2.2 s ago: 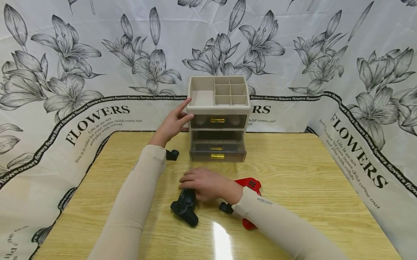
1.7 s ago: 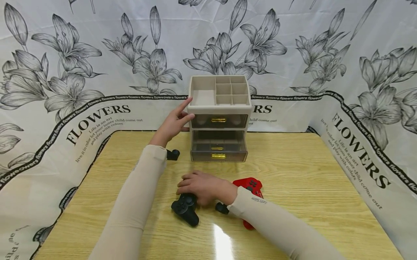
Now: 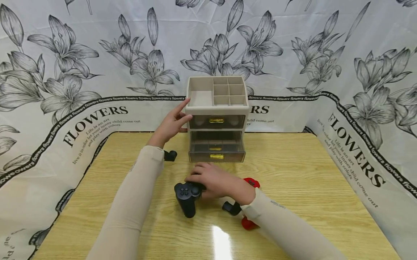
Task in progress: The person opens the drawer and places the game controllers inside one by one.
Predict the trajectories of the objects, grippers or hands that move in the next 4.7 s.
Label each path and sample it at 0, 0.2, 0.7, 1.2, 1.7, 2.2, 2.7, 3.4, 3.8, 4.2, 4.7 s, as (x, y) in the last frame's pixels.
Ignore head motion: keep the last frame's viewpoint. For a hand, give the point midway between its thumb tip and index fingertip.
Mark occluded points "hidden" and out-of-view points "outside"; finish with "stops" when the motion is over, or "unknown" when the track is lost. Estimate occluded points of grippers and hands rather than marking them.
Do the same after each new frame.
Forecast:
black game controller: (195, 191) (197, 187) (199, 177) (203, 163) (207, 150) (209, 141) (211, 135) (212, 135) stops
right hand: (197, 188) (200, 183) (204, 173) (208, 160) (212, 147) (216, 139) (218, 132) (221, 132) (221, 132) (221, 134) (222, 137)

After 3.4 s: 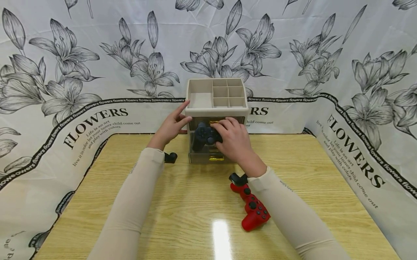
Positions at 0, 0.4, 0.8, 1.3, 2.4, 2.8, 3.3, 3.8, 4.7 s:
black game controller: (211, 136) (211, 136) (212, 137) (211, 139) (210, 143) (210, 144) stops
right hand: (220, 133) (221, 133) (221, 136) (221, 138) (220, 141) (218, 143) (218, 144) (217, 145) (219, 148)

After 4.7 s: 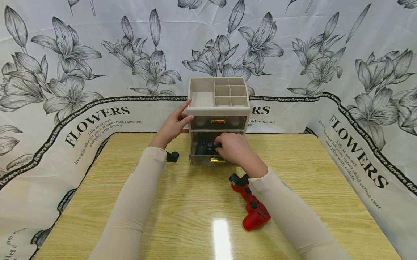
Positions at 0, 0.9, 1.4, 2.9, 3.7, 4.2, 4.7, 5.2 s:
translucent drawer with gold handle: (216, 157) (216, 157) (211, 159) (210, 158) (210, 154) (209, 151) (209, 148) (209, 144)
right hand: (221, 148) (221, 157) (220, 162) (219, 160) (219, 156) (219, 153) (220, 148) (220, 145)

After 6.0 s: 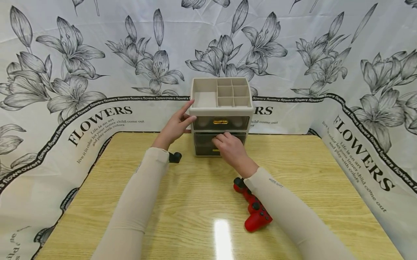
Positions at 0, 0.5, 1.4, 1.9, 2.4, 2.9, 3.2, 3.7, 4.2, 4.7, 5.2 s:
translucent drawer with gold handle: (211, 140) (212, 138) (212, 137) (219, 137) stops
right hand: (222, 141) (223, 139) (223, 139) (223, 144) (220, 147) (220, 149) (220, 150) (222, 149) (221, 148) (220, 149) (221, 152)

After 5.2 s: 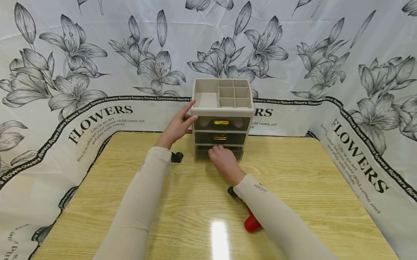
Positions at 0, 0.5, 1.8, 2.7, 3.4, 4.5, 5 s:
translucent drawer with gold handle: (209, 154) (209, 157) (216, 161) (220, 165) stops
red game controller: (251, 220) (251, 220) (251, 220) (251, 220) (251, 220) (251, 220) (255, 211)
right hand: (221, 153) (222, 158) (222, 168) (222, 174) (223, 177) (243, 180) (249, 185)

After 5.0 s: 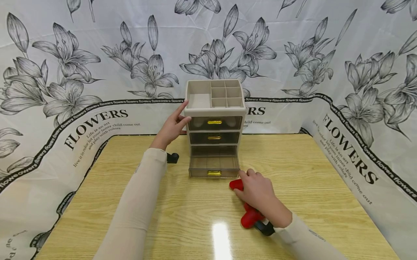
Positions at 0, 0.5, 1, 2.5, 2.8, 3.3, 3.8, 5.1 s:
red game controller: (250, 208) (249, 210) (250, 210) (244, 191) (243, 188) (238, 181) (232, 174) (217, 155)
right hand: (243, 182) (248, 186) (250, 186) (247, 186) (244, 184) (241, 178) (235, 171) (220, 152)

